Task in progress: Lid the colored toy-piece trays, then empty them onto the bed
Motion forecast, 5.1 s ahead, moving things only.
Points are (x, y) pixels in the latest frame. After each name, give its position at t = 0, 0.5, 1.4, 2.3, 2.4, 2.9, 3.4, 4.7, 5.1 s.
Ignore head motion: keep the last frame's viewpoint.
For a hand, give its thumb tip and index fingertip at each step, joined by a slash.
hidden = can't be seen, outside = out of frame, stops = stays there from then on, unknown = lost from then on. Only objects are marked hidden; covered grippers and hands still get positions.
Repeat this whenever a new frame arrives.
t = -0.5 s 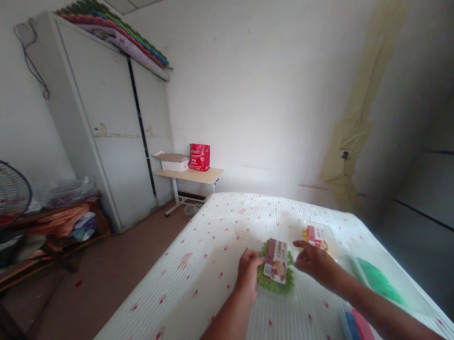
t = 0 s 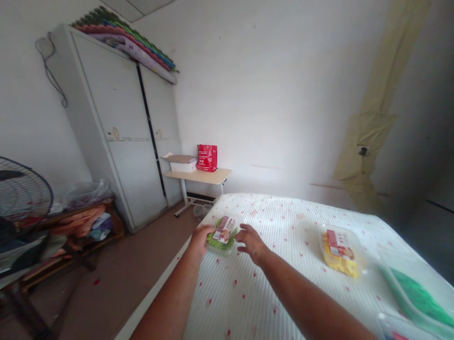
lidded tray of lime-green pieces: (222, 236) (219, 232) (214, 227) stops
lidded tray of yellow pieces: (341, 251) (340, 251) (263, 235) (243, 232) stops
open tray of green pieces: (419, 295) (419, 295) (419, 295) (419, 295) (419, 295) (414, 288) (317, 255) (182, 285) (182, 284)
right hand: (237, 233)/(238, 229) (317, 220)/(318, 217) (277, 230)/(279, 215) (320, 225)/(317, 219) unknown

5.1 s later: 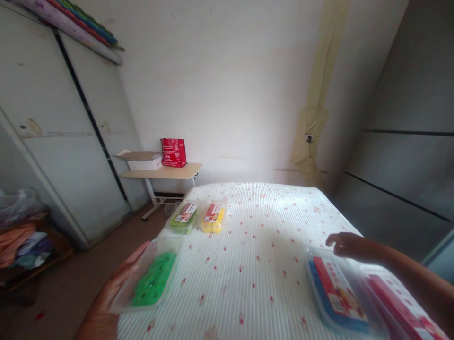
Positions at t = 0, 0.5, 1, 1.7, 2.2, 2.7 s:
clear plastic tray for blue pieces: (338, 292) (296, 279) (205, 268) (196, 268) stops
clear plastic tray for red pieces: (397, 306) (397, 306) (397, 306) (397, 306) (416, 328) hidden
clear labeled lid of the red set: (403, 301) (403, 301) (403, 301) (403, 301) (422, 322) hidden
clear labeled lid of the blue set: (340, 287) (298, 274) (206, 262) (195, 262) stops
pile of red toy pieces: (394, 308) hidden hidden hidden (407, 331) hidden
pile of blue gear pieces: (333, 296) (293, 283) (204, 272) (197, 272) stops
right hand: (338, 255)/(330, 251) (302, 249)/(298, 248) (226, 239)/(219, 239) (262, 241)/(256, 239) (431, 307)/(442, 317) unknown

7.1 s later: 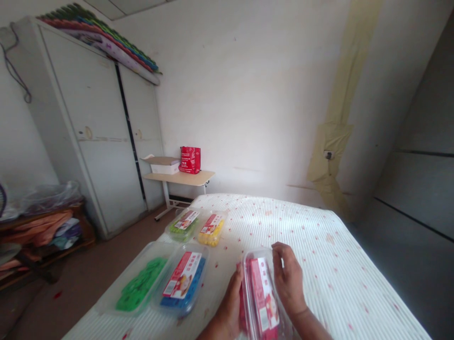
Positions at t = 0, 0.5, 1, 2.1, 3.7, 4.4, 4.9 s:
clear plastic tray for red pieces: (258, 297) (258, 298) (258, 300) (251, 290) hidden (267, 295) (267, 297)
clear labeled lid of the red set: (263, 292) (262, 292) (262, 294) (274, 275) (308, 269) (272, 290) (271, 293)
pile of red toy pieces: (255, 302) (256, 303) (256, 305) (249, 293) (276, 314) stops
right hand: (276, 254)/(272, 252) (269, 251)/(265, 252) (272, 253)/(268, 249) (290, 241)/(289, 249) (314, 248)/(316, 249) (279, 246)/(276, 245) (277, 250)/(278, 252)

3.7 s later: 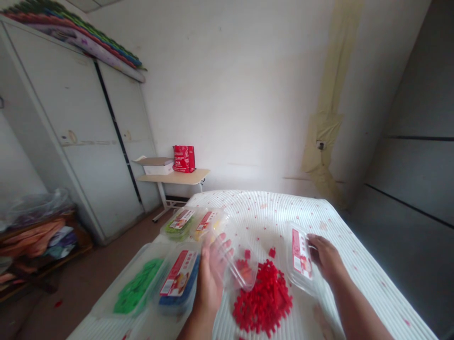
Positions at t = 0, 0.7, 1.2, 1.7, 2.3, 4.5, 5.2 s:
clear plastic tray for red pieces: hidden (261, 285) (261, 286) (262, 272) (258, 276) (247, 261) (299, 218)
clear labeled lid of the red set: (301, 257) (264, 280) (264, 283) (263, 267) (259, 270) (244, 274) (245, 274)
right hand: (306, 236)/(308, 238) (271, 238)/(268, 237) (269, 242)/(270, 243) (280, 236)/(281, 237) (275, 240)/(276, 240) (257, 251)/(262, 260) (313, 235)/(308, 228)

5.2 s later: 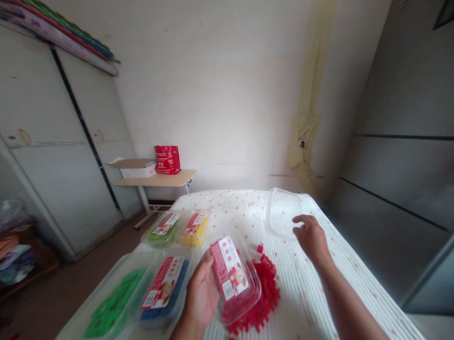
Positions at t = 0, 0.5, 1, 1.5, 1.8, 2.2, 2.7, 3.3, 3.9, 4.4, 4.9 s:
clear plastic tray for blue pieces: (164, 290) (164, 290) (164, 290) (164, 290) (164, 290) (164, 290) (191, 275) (230, 278) (239, 290) (238, 286) (233, 274)
clear plastic tray for red pieces: (284, 213) (308, 223) stops
clear labeled lid of the red set: (232, 274) (236, 274) (233, 281) outside outside outside stops
clear labeled lid of the blue set: (163, 282) (163, 282) (163, 282) (163, 282) (163, 282) (163, 282) (190, 270) (231, 272) (244, 285) (256, 271) (277, 249)
pile of red toy pieces: (254, 296) (254, 296) (254, 296) (243, 287) (246, 288) (252, 301) stops
pile of blue gear pieces: (165, 294) (165, 294) (165, 294) (165, 294) (165, 294) (165, 294) (191, 280) (226, 280) (234, 291) (236, 288) (237, 281)
left hand: (213, 254)/(221, 241) (218, 259)/(221, 245) (225, 266)/(231, 250) outside unknown
right hand: (297, 228)/(293, 222) (323, 220)/(323, 220) (320, 217)/(321, 215) (232, 335)/(223, 314) (213, 327)/(214, 328) (187, 276)/(191, 287) (211, 265)/(211, 271) (249, 267)/(255, 272) (260, 244)/(257, 247) (275, 235)/(271, 239) (281, 234)/(282, 240)

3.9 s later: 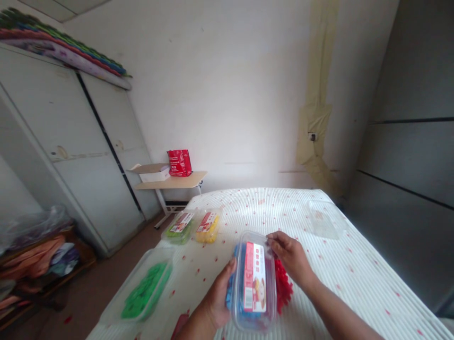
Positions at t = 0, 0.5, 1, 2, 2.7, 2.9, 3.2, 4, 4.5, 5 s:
clear plastic tray for blue pieces: (251, 283) (249, 279) (245, 269) (229, 244) (254, 228) (278, 217) (292, 219) stops
clear labeled lid of the blue set: (255, 279) (266, 266) (287, 245) (290, 275) (284, 295) (296, 272) (298, 257) (206, 284) outside outside
pile of blue gear pieces: (246, 284) (248, 282) (249, 275) (259, 287) stops
left hand: (237, 259)/(255, 260) (242, 254)/(242, 241) (243, 243)/(238, 233) (213, 231)/(220, 228) (226, 230)/(234, 230) (221, 233)/(226, 231) (216, 247)/(217, 238) (191, 273)/(193, 261) outside outside
right hand: (269, 240)/(267, 243) (284, 231)/(281, 236) (291, 230)/(292, 236) (284, 234)/(285, 241) (272, 241)/(267, 241) (292, 233)/(286, 231) (301, 231)/(295, 225) (231, 246)/(225, 243) outside outside

